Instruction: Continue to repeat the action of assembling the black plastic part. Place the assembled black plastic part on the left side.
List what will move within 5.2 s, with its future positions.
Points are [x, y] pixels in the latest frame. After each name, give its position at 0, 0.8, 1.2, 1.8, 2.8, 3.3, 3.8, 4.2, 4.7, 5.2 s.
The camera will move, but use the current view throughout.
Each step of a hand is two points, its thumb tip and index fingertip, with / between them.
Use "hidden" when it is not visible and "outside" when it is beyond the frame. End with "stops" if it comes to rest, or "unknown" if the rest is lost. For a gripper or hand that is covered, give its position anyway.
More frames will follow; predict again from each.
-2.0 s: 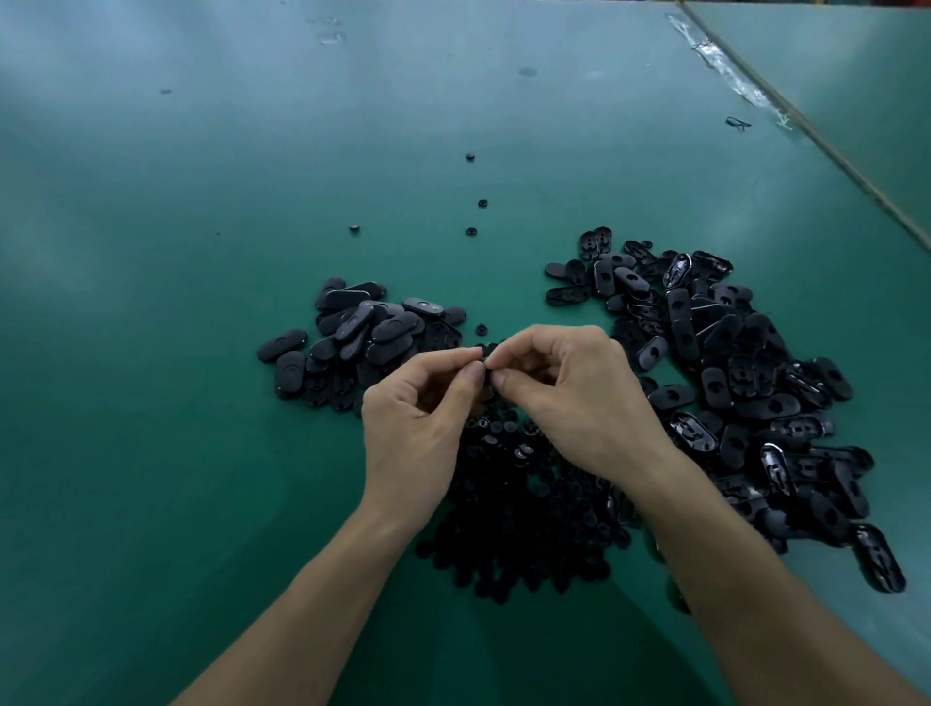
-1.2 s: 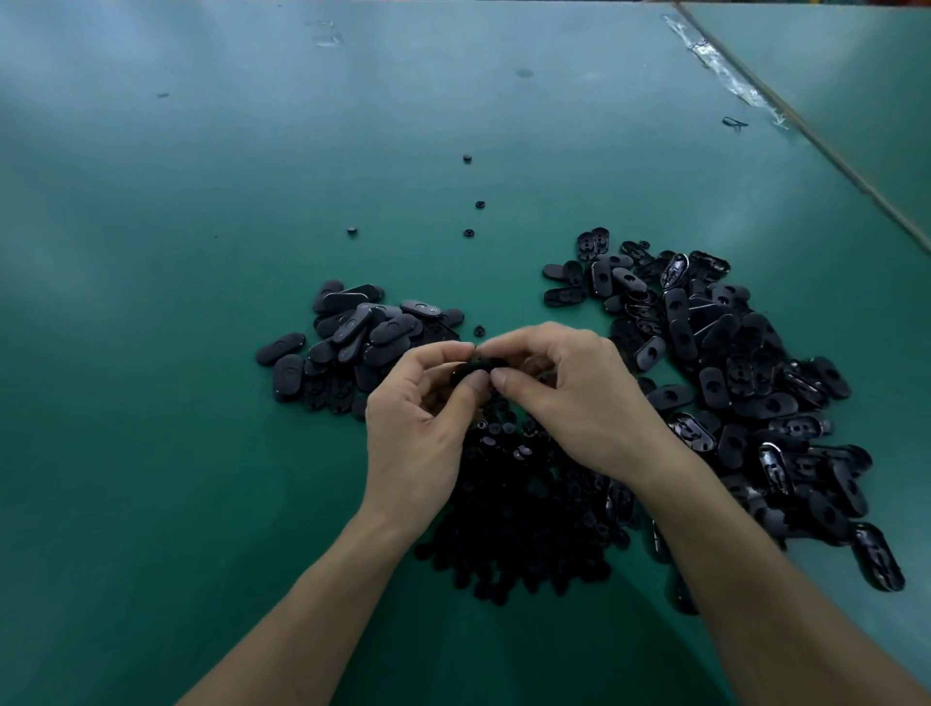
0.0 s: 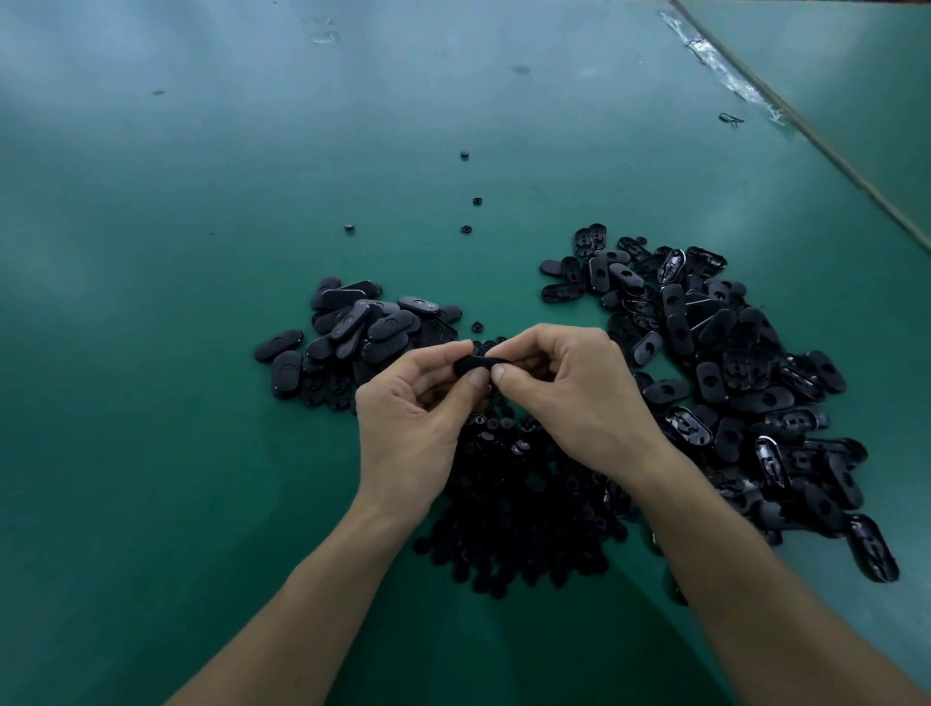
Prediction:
black oval plastic shell: [480, 365] [425, 332] [378, 323] [376, 316] stops
black oval plastic shell: hidden hidden hidden [577, 322] [479, 359] [471, 351] [463, 363] [472, 358] stops
left hand: [484, 374]/[474, 346] [432, 351]/[416, 316] [421, 352]/[347, 314] [464, 364]/[467, 353] [481, 366]/[468, 348] [464, 364]/[463, 335] [464, 367]/[470, 348] [471, 365]/[472, 347] [474, 366]/[470, 346] [480, 370]/[477, 353]
right hand: [496, 369]/[487, 362] [593, 330]/[589, 297] [632, 349]/[619, 321] [599, 322]/[580, 297] [539, 354]/[531, 348] [536, 353]/[541, 360] [491, 349]/[480, 343] [489, 355]/[481, 327] [498, 348]/[485, 340] [486, 363]/[477, 345]

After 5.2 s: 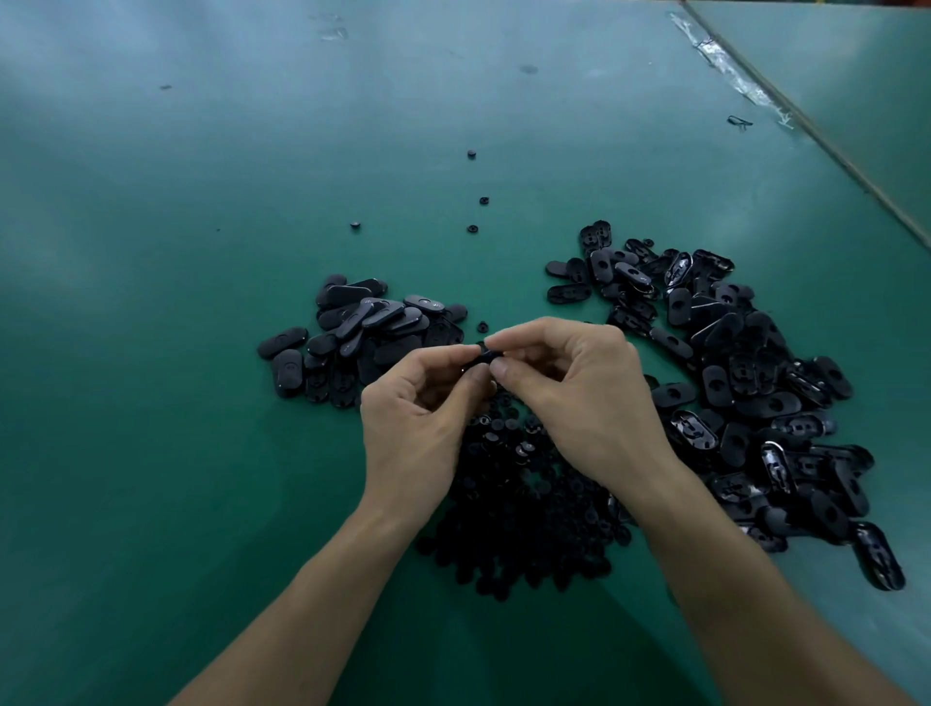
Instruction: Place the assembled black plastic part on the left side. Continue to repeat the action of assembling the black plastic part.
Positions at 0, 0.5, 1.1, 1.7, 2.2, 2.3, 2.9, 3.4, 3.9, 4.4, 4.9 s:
black oval plastic shell: [482, 361] [479, 362] [472, 363] [478, 366] [484, 366] [485, 367] [482, 366] [388, 321] [374, 328] stops
black oval plastic shell: hidden hidden hidden hidden hidden hidden hidden hidden [598, 335] [497, 341] [490, 358]
left hand: [485, 370]/[482, 353] [485, 372]/[482, 354] [480, 372]/[481, 352] [485, 373]/[478, 352] [494, 377]/[481, 348] [495, 378]/[483, 348] [486, 372]/[476, 345] [426, 350]/[361, 313] [453, 361]/[430, 307] [470, 356]/[479, 338] [455, 349]/[461, 340]
right hand: [491, 363]/[482, 345] [495, 365]/[488, 362] [495, 368]/[481, 357] [496, 368]/[478, 347] [501, 370]/[496, 361] [501, 369]/[496, 362] [507, 355]/[491, 343] [580, 339]/[584, 316] [591, 334]/[578, 324] [488, 341]/[484, 326] [475, 357]/[483, 315]

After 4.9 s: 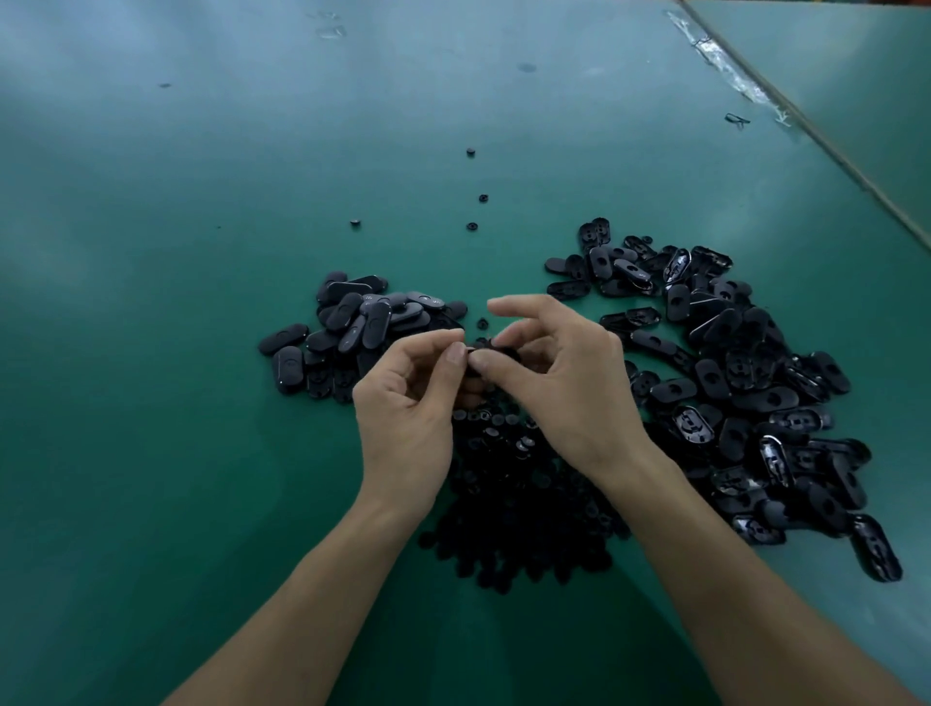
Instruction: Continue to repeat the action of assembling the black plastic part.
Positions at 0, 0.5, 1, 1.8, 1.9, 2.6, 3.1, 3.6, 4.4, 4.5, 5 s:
black oval plastic shell: [490, 354] [478, 354] [473, 340] [477, 353] [473, 353] [470, 347] [470, 355] [472, 358] [481, 360] stops
small round black button: hidden hidden hidden hidden [504, 353] [482, 348] [480, 355] [483, 357] hidden hidden hidden
left hand: [455, 345]/[462, 336] [457, 347]/[458, 336] [453, 348]/[454, 343] [485, 356]/[468, 322] [480, 351]/[474, 322] [467, 357]/[461, 340] [475, 362]/[471, 349] [480, 367]/[475, 349] [484, 368]/[470, 345] stops
right hand: [475, 353]/[484, 310] [486, 343]/[475, 334] [508, 350]/[507, 335] [508, 349]/[504, 352] [508, 348]/[503, 353] [496, 347]/[481, 340] [493, 357]/[478, 355] [496, 355]/[480, 350] [498, 363]/[485, 342] [497, 362]/[488, 345] [498, 362]/[494, 353]

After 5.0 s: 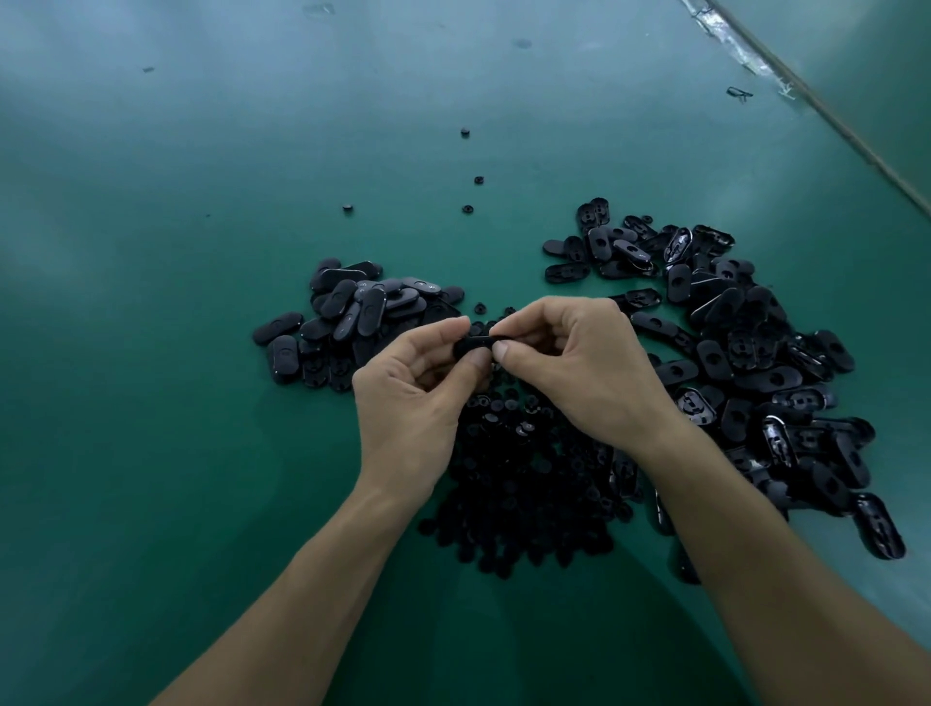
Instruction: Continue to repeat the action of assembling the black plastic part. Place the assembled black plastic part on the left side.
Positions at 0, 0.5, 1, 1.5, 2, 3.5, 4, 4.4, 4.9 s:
black oval plastic shell: [480, 345] [448, 328] [402, 296] stops
black oval plastic shell: [566, 272] [566, 272] [571, 285] [565, 301] [531, 299] [478, 356] [479, 335] [466, 329] [468, 337]
small round black button: hidden hidden hidden hidden hidden hidden hidden [507, 304] [480, 325]
left hand: [487, 354]/[471, 322] [445, 334]/[440, 312] [428, 341]/[327, 299] [450, 340]/[420, 297] [471, 343]/[457, 316] [489, 347]/[490, 330] [467, 334]/[458, 326] [462, 336]/[450, 323] [473, 347]/[462, 336]
right hand: [497, 346]/[492, 337] [516, 307]/[517, 275] [581, 304]/[582, 287] [556, 297]/[565, 290] [514, 308]/[516, 294] [492, 365]/[489, 353] [492, 344]/[491, 344] [511, 309]/[503, 296] [486, 334]/[477, 323]

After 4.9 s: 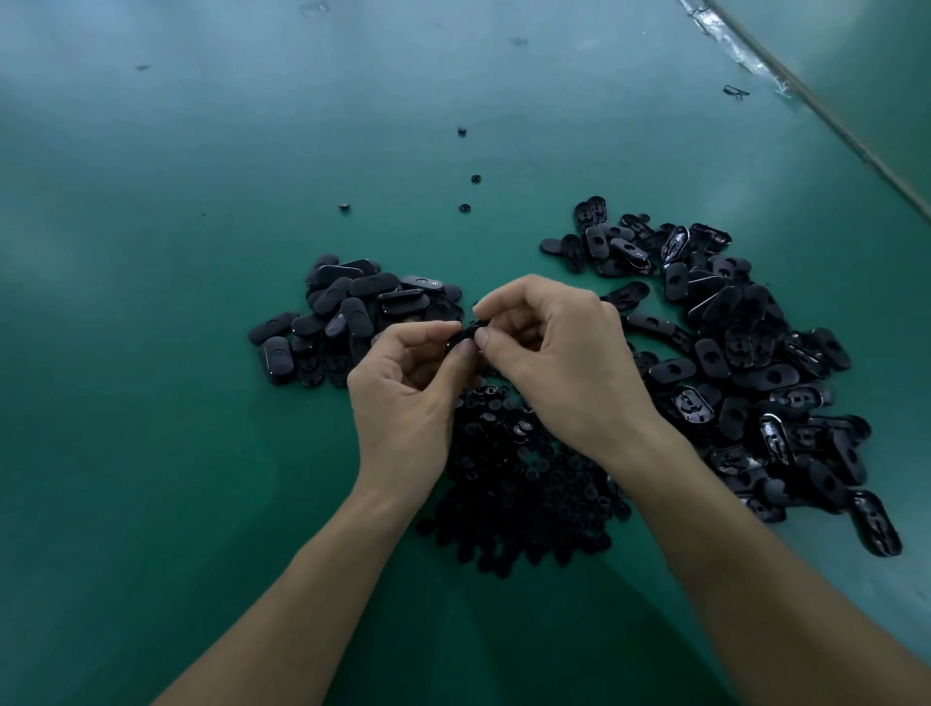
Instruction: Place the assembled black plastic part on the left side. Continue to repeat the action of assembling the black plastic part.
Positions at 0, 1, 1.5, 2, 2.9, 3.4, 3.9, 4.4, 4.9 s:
black oval plastic shell: [465, 335] [447, 338] [469, 338] [476, 344] [405, 309] [380, 278] stops
black oval plastic shell: hidden hidden hidden hidden hidden hidden hidden [515, 308] [464, 331]
left hand: [470, 344]/[459, 333] [464, 338]/[455, 329] [473, 347]/[463, 328] [486, 353]/[478, 331] [427, 331]/[395, 291] [453, 346]/[354, 274] [464, 344]/[460, 329] [438, 324]/[450, 302] [443, 317]/[463, 319]
right hand: [483, 332]/[475, 321] [483, 339]/[458, 325] [487, 336]/[475, 317] [494, 342]/[490, 332] [567, 312]/[574, 273] [584, 302]/[566, 293] [565, 283]/[553, 277] [513, 274]/[502, 261] [479, 318]/[463, 299]

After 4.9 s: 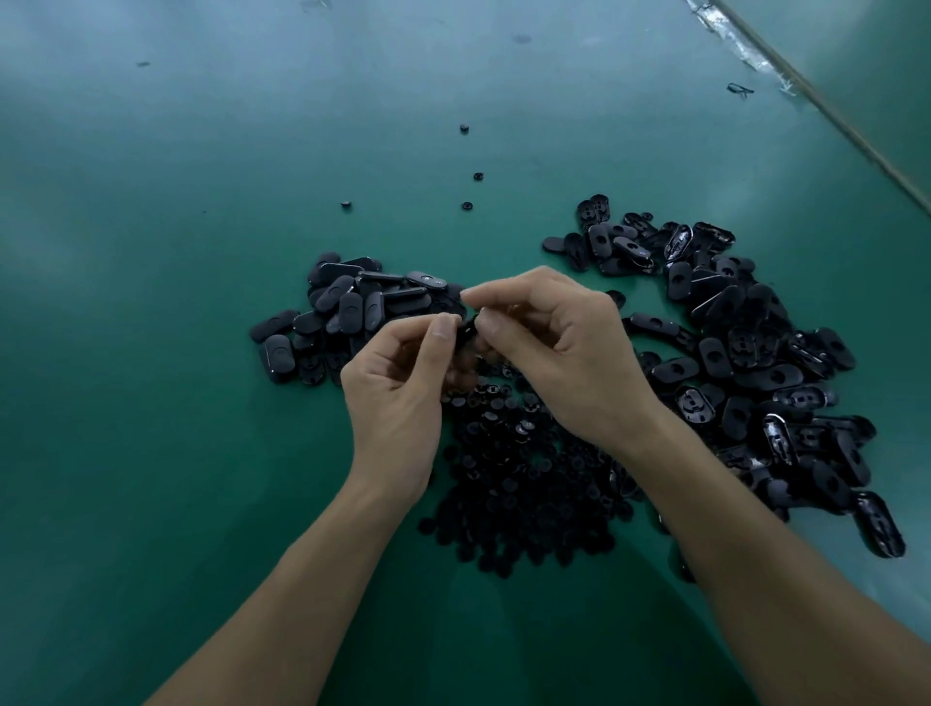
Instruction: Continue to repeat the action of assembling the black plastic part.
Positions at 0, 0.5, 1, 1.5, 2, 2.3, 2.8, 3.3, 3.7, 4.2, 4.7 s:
black oval plastic shell: [467, 330] [482, 337] [477, 328] [475, 330] [473, 327] [473, 331] [465, 336] [467, 339] [448, 338] [475, 339] [478, 340]
small round black button: hidden hidden hidden hidden [506, 312] [504, 305] [475, 330] [477, 337] [465, 334] hidden hidden
left hand: [445, 316]/[465, 318] [471, 333]/[466, 325] [461, 333]/[459, 331] [457, 335]/[453, 324] [455, 334]/[451, 319] [463, 337]/[455, 331] [464, 343]/[458, 334] [471, 348]/[467, 335] [466, 336]/[453, 329] [476, 347]/[464, 331] [478, 350]/[471, 327]
right hand: [481, 317]/[465, 298] [491, 323]/[481, 324] [496, 356]/[498, 341] [493, 350]/[511, 353] [500, 314]/[510, 325] [502, 315]/[497, 293] [489, 336]/[476, 330] [491, 336]/[477, 334] [480, 336]/[459, 328] [489, 345]/[481, 325] [489, 342]/[491, 335]

